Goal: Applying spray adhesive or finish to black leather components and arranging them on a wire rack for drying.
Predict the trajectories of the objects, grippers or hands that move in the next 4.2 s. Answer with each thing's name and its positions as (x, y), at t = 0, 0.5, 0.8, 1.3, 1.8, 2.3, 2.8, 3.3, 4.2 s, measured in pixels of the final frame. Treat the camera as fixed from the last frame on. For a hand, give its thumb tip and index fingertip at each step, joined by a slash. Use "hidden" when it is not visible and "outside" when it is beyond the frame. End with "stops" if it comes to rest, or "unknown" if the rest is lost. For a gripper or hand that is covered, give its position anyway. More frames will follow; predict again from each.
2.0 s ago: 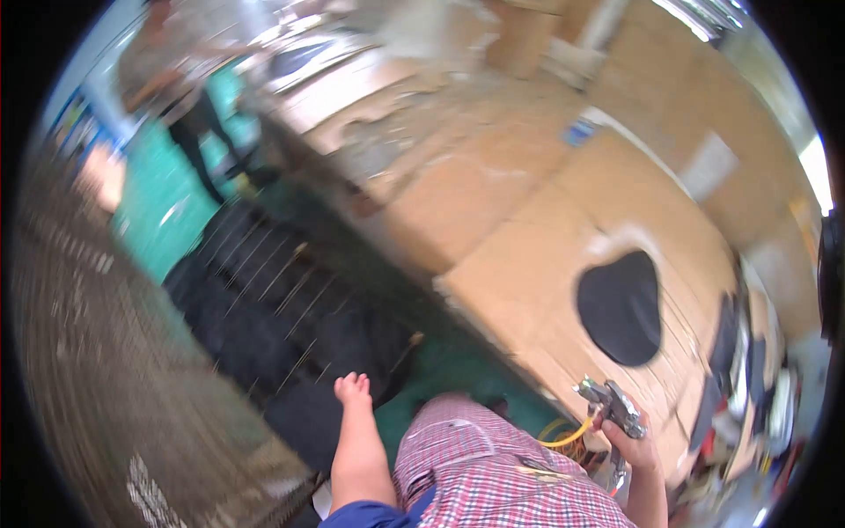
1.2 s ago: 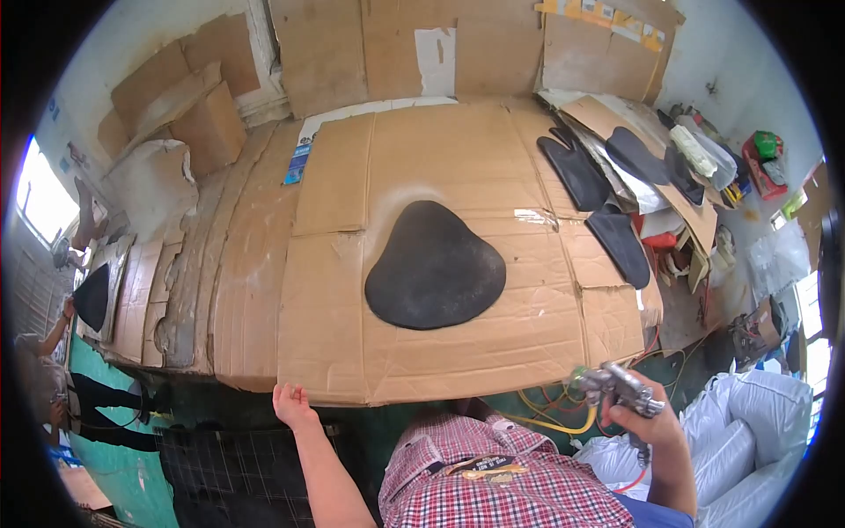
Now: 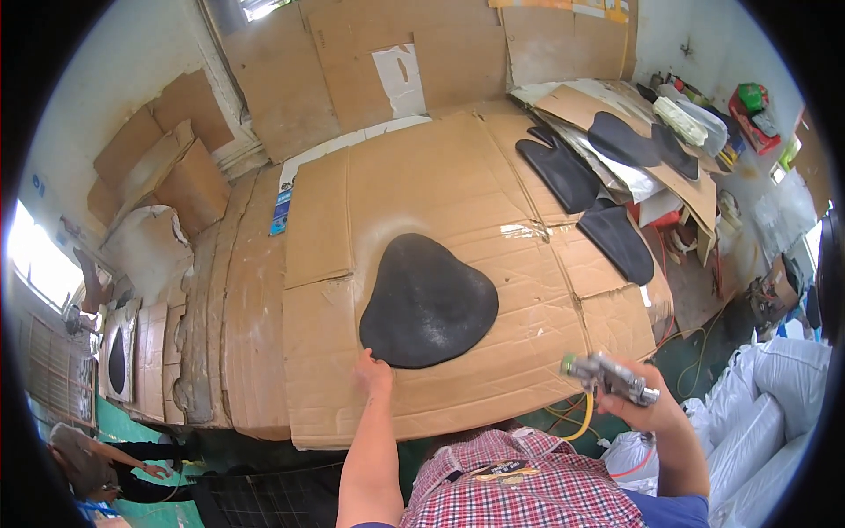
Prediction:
metal spray gun: (615, 379) (633, 377) (641, 344) (611, 354) (545, 372) (446, 407) (420, 447) (423, 453) (619, 375)
black leather saddle piece: (426, 305) (425, 304) (425, 304) (430, 293) (328, 297) (319, 475) (273, 498) (307, 508) (307, 508)
left hand: (375, 360)/(369, 352) (379, 353)/(377, 350) (378, 344)/(368, 341) (396, 317)/(386, 303) (271, 325)/(261, 295) (265, 510)/(248, 503) (254, 522)/(245, 525) (331, 518)/(327, 524) (311, 443)/(302, 438)
right hand: (601, 405)/(594, 367) (622, 405)/(615, 367) (627, 371)/(622, 336) (599, 380)/(595, 346) (541, 399)/(531, 373) (454, 428)/(443, 412) (426, 469)/(422, 449) (429, 474)/(423, 453) (600, 405)/(602, 362)

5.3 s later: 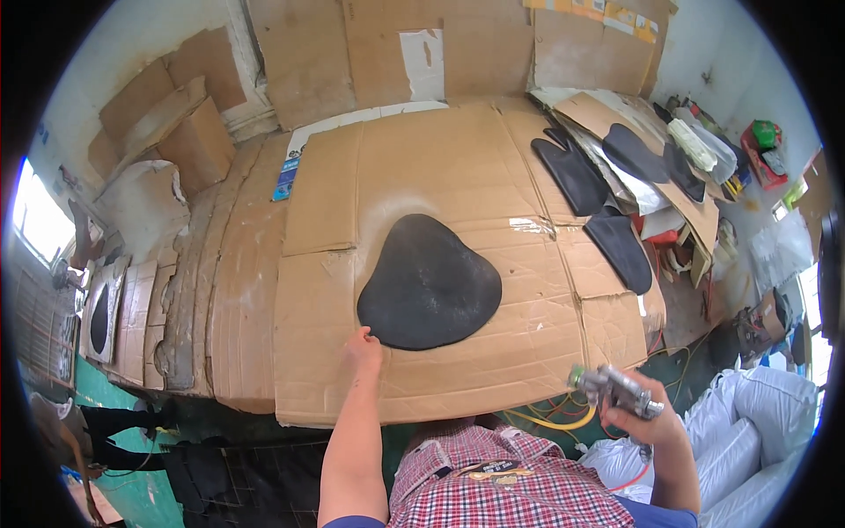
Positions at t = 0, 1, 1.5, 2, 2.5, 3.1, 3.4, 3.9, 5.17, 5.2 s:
metal spray gun: (622, 389) (639, 348) (580, 355) (494, 398) (393, 508) (503, 421) (605, 385) (612, 396) (632, 370) (631, 365)
black leather saddle piece: (428, 286) (424, 288) (413, 247) (282, 411) outside outside stops
black leather saddle piece: hidden hidden (422, 303) (422, 303) (422, 303) (422, 303) (422, 303) (422, 303) (426, 284) (424, 286)
left hand: (367, 340)/(363, 331) (377, 326)/(363, 322) (375, 228)/(363, 206) (258, 442)/(230, 417) outside (360, 521)/(348, 527) (304, 450)/(287, 448) (323, 395)/(312, 387) (369, 325)/(364, 320) (369, 324)/(362, 319)
right hand: (608, 414)/(603, 377) (626, 376)/(624, 343) (578, 382)/(571, 346) (515, 406)/(496, 381) (432, 500)/(394, 475) (524, 426)/(506, 392) (599, 399)/(590, 362) (603, 420)/(594, 381) (622, 395)/(617, 358) (619, 395)/(615, 356)

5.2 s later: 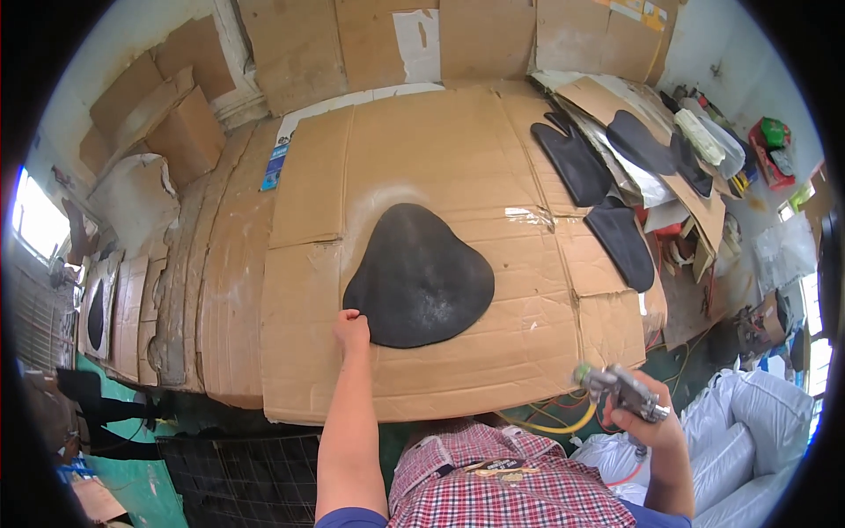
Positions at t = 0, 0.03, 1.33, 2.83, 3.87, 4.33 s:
metal spray gun: (626, 391) (625, 385) (498, 363) (369, 448) (317, 351) hidden
black leather saddle piece: (417, 280) (415, 282) (216, 419) (281, 501) (286, 513) (286, 513)
left hand: (361, 319)/(356, 314) (360, 318)/(354, 313) (234, 386)/(210, 364) (302, 518)/(295, 527) (276, 493)/(276, 495) (271, 462)/(274, 461)
right hand: (614, 413)/(611, 373) (611, 412)/(610, 371) (516, 374)/(505, 345) (401, 452)/(385, 423) (288, 461)/(275, 449) (282, 431)/(285, 430)

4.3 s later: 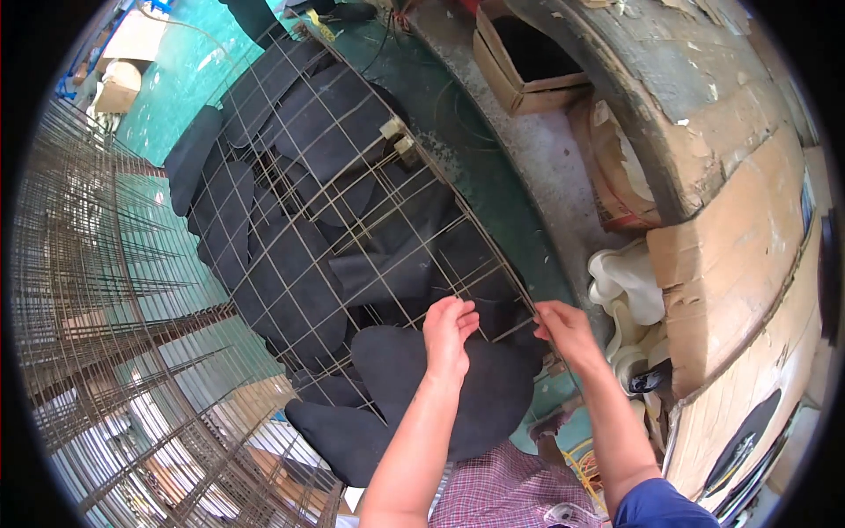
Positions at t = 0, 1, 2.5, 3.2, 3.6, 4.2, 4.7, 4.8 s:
black leather saddle piece: (393, 259) (407, 245) (415, 234) (425, 223) (413, 221) (415, 221) hidden hidden
wire grid drying rack: (346, 224) (339, 229) (336, 248) (344, 241) (340, 241) (484, 381) stops
left hand: (463, 303)/(459, 296) (465, 374)/(444, 361) (470, 375)/(448, 361) (477, 365)/(456, 353) (476, 366)/(456, 354) (486, 319)/(464, 300) (445, 443)/(434, 422) (534, 458)/(533, 438)
right hand: (546, 308)/(540, 303) (454, 226)/(459, 227) (464, 193)/(465, 190) (464, 148)/(474, 131) (416, 266)/(417, 263) (607, 268)/(603, 258) (713, 478)/(721, 471) (715, 490)/(729, 483)

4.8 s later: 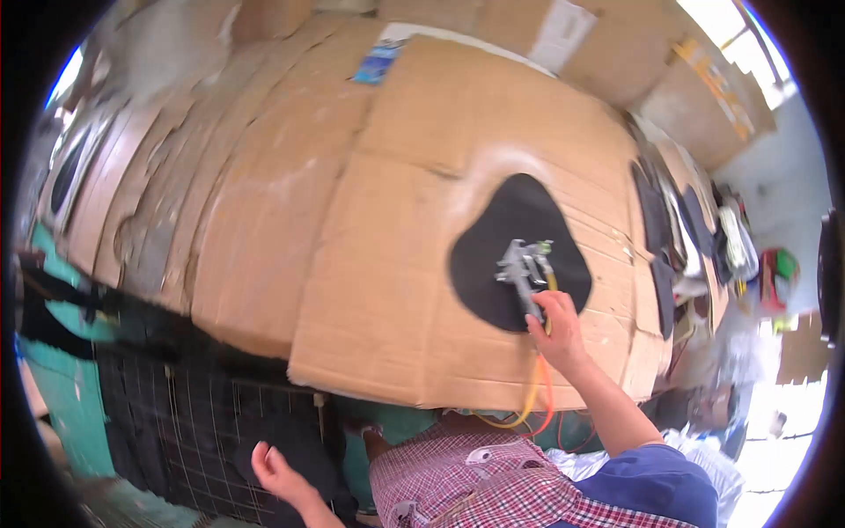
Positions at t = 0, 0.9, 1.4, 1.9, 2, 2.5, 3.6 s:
metal spray gun: (523, 271) (683, 372) (716, 448) (724, 434) (725, 439) (738, 427) (725, 422)
left hand: (276, 453)/(264, 444) (469, 337)/(461, 312) (345, 354)/(343, 348) (347, 355)/(346, 350) (342, 353)/(341, 348) (409, 299)/(408, 293) (453, 276)/(444, 268)
right hand: (529, 324)/(534, 304) (650, 391)/(653, 355) (680, 462)/(693, 431) (690, 449)/(700, 413) (694, 451)/(704, 416) (700, 449)/(712, 411) (695, 441)/(702, 411)

